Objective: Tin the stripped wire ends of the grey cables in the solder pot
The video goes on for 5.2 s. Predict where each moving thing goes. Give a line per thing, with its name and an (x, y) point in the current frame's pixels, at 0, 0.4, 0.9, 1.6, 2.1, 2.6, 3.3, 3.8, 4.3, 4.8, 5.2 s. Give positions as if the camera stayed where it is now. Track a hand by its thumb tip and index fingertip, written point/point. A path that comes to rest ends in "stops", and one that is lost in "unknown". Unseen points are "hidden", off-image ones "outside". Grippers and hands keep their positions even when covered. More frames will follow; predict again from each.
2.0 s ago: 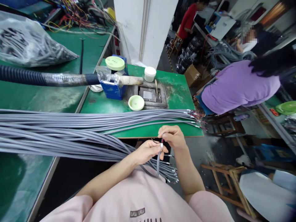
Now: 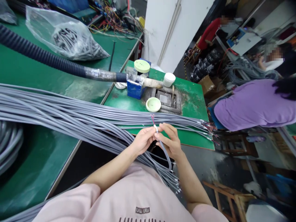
grey cable with stripped wire ends: (168, 160) (182, 136) (174, 130) (171, 130) (176, 123) (171, 114) (179, 118) (178, 160) (175, 167) (176, 161) (175, 160)
left hand: (157, 129)/(162, 132) (139, 117)/(140, 114) (140, 117)/(141, 116) (140, 116)/(141, 116) (140, 116)/(141, 116) (139, 116)/(140, 116) (139, 115)/(140, 116) (163, 134)/(168, 134) (166, 141)/(171, 140) (171, 139)/(167, 145) (172, 137)/(169, 143)
right hand: (159, 142)/(154, 136) (170, 104)/(165, 101) (159, 100)/(156, 101) (156, 99)/(154, 100) (167, 92)/(164, 94) (173, 86)/(171, 89) (174, 90)/(171, 91) (168, 144)/(166, 138) (169, 155)/(166, 153) (174, 149)/(168, 145) (171, 146)/(165, 149)

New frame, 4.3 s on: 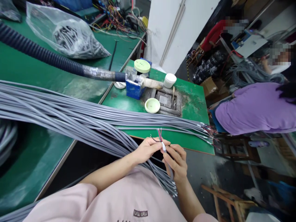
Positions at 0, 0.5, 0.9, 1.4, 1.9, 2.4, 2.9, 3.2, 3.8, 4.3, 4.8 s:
grey cable with stripped wire ends: (171, 173) (172, 166) (171, 165) (170, 167) (168, 168) (168, 167) (168, 166) (172, 167) (176, 137) hidden hidden
grey cable with stripped wire ends: hidden hidden hidden hidden hidden hidden hidden hidden (161, 158) (170, 167) (162, 170)
left hand: (162, 144)/(169, 144) (168, 143)/(164, 148) (169, 140)/(166, 147) (168, 139)/(165, 145) (168, 139)/(163, 145) (168, 138)/(164, 145) (168, 138)/(163, 144) (169, 140)/(166, 146) (164, 138)/(164, 138) (169, 148)/(169, 146) (163, 144)/(164, 146)
right hand: (165, 159)/(162, 157) (171, 153)/(165, 148) (169, 150)/(162, 152) (169, 148)/(163, 152) (167, 148)/(163, 155) (168, 148)/(162, 153) (168, 147)/(162, 153) (173, 152)/(168, 157) (181, 154)/(174, 154) (171, 154)/(167, 158) (160, 157)/(153, 159)

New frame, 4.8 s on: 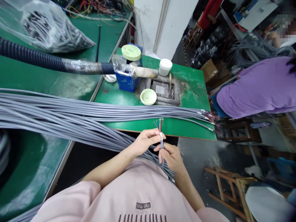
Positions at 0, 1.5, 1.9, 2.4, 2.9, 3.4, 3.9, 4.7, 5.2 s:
grey cable with stripped wire ends: (163, 162) (164, 159) (164, 159) (165, 159) (164, 159) (165, 158) (162, 158) (170, 159) (169, 157)
left hand: (161, 137)/(163, 138) (157, 128)/(159, 129) (157, 128)/(158, 128) (158, 128)/(158, 130) (156, 130)/(158, 131) (157, 129)/(157, 131) (160, 133)/(160, 131) (160, 127)/(159, 125) (161, 127)/(160, 128)
right hand: (160, 149)/(154, 152) (159, 145)/(155, 152) (159, 145)/(155, 152) (160, 146)/(156, 154) (159, 147)/(156, 155) (163, 145)/(158, 153) (162, 141)/(161, 131) (172, 134)/(170, 127) (170, 132)/(169, 125)

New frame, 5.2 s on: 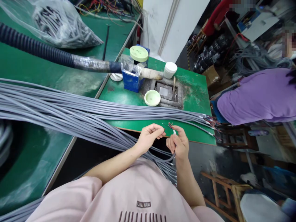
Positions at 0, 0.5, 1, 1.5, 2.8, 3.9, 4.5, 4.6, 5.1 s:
grey cable with stripped wire ends: (171, 159) (170, 135) (168, 132) (171, 128) (171, 125) (175, 133) (166, 156) stops
left hand: (164, 128)/(163, 130) (144, 116)/(145, 114) (144, 116)/(145, 116) (144, 116)/(145, 116) (144, 116)/(145, 116) (144, 116)/(145, 116) (163, 123)/(162, 124) (162, 122)/(162, 123) (164, 124)/(168, 128)
right hand: (173, 134)/(172, 127) (161, 102)/(159, 98) (155, 100)/(152, 99) (162, 96)/(159, 93) (169, 94)/(167, 92) (173, 99)/(173, 95) (166, 130)/(164, 124) (165, 130)/(164, 124) (163, 132)/(160, 139)

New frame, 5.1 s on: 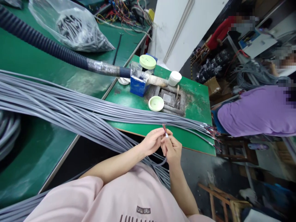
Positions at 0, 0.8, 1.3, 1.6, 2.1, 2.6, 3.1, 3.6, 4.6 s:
grey cable with stripped wire ends: (165, 161) (165, 158) (163, 157) (162, 156) (160, 156) (162, 158) (160, 156) (156, 155) (159, 155)
left hand: (167, 130)/(170, 134) (174, 146)/(173, 148) (170, 142)/(169, 147) (167, 141)/(168, 146) (163, 135)/(167, 139) (168, 145)/(170, 149) (163, 136)/(167, 139) (162, 127)/(162, 134) (166, 133)/(167, 136)
right hand: (165, 138)/(162, 145) (171, 130)/(168, 135) (166, 130)/(165, 129) (170, 131)/(166, 130) (173, 136)/(171, 131) (170, 131)/(166, 132) (172, 132)/(169, 128) (160, 141)/(155, 139) (165, 120)/(164, 121)

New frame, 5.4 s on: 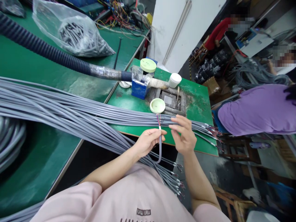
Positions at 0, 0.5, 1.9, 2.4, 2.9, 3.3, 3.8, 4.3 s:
grey cable with stripped wire ends: (160, 156) (185, 141) (167, 132) (168, 130) (164, 116) (159, 117) (169, 123) (170, 163)
left hand: (163, 131)/(166, 133) (174, 167)/(181, 161) (164, 142)/(168, 139) (165, 142)/(168, 139) (165, 142)/(169, 138) (165, 142)/(170, 138) (171, 155)/(176, 153) (172, 137)/(170, 146)
right hand: (173, 131)/(169, 126) (188, 120)/(190, 114) (157, 97)/(156, 99) (159, 96)/(158, 98) (179, 85)/(176, 89) (176, 85)/(175, 90) (180, 88)/(177, 91) (174, 155)/(168, 152)

